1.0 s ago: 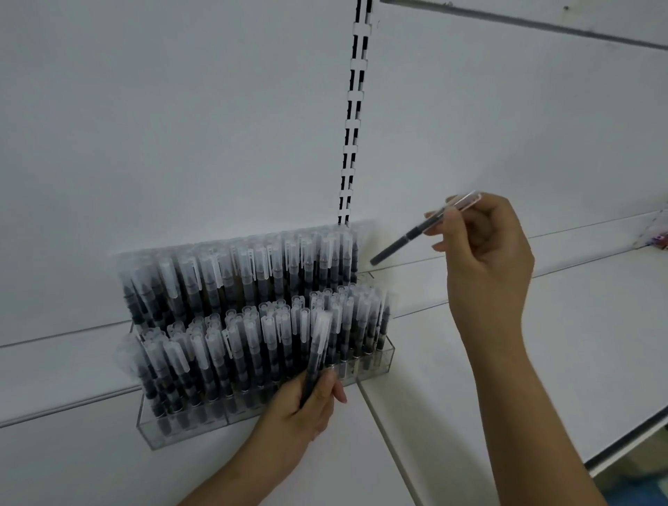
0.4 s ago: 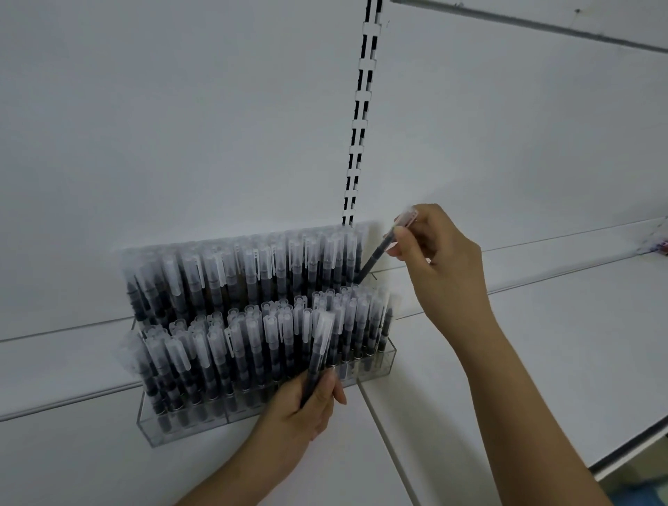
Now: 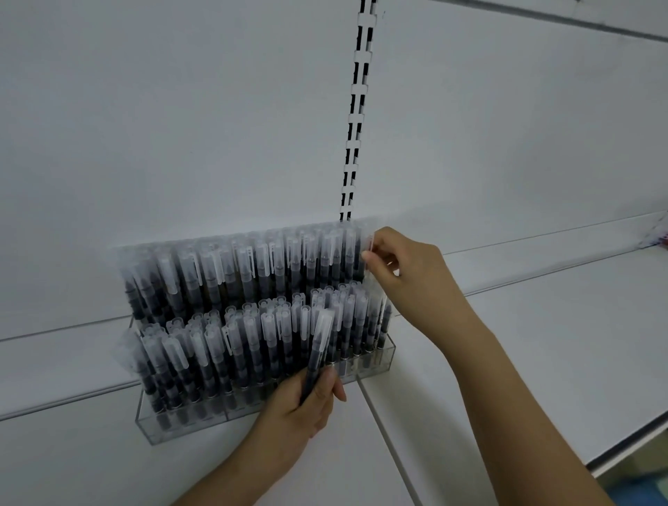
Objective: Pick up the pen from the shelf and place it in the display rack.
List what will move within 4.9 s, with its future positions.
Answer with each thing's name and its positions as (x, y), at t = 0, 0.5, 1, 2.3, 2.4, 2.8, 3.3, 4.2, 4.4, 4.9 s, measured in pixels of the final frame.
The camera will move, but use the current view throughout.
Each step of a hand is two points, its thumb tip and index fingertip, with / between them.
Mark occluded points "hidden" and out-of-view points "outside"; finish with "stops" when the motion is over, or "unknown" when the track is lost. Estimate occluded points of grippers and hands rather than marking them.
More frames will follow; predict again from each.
black pen with clear cap: hidden (325, 361) (433, 212) hidden hidden hidden hidden hidden hidden hidden
black pen with clear cap: hidden hidden hidden (319, 357) (322, 360) (387, 289) (379, 254) hidden hidden hidden
black pen with clear cap: (317, 355) (319, 365) (310, 353) (315, 359) (318, 362) (316, 363) (316, 362) (345, 343) (437, 250) (400, 242)
left hand: (332, 366)/(339, 398) (341, 375)/(352, 404) (333, 370)/(349, 402) (337, 374)/(351, 408) (340, 373)/(356, 412) (341, 377)/(353, 408) (338, 376)/(353, 408) (347, 383)/(355, 404) (349, 394)/(357, 411) (379, 451)/(395, 410)
right hand: (365, 252)/(373, 262) (332, 345)/(340, 351) (472, 188)/(454, 193) (392, 262)/(388, 277) (346, 322)/(345, 320) (402, 274)/(407, 274) (385, 242)/(387, 252) (337, 318)/(360, 341) (446, 231)/(436, 240) (404, 227)/(400, 241)

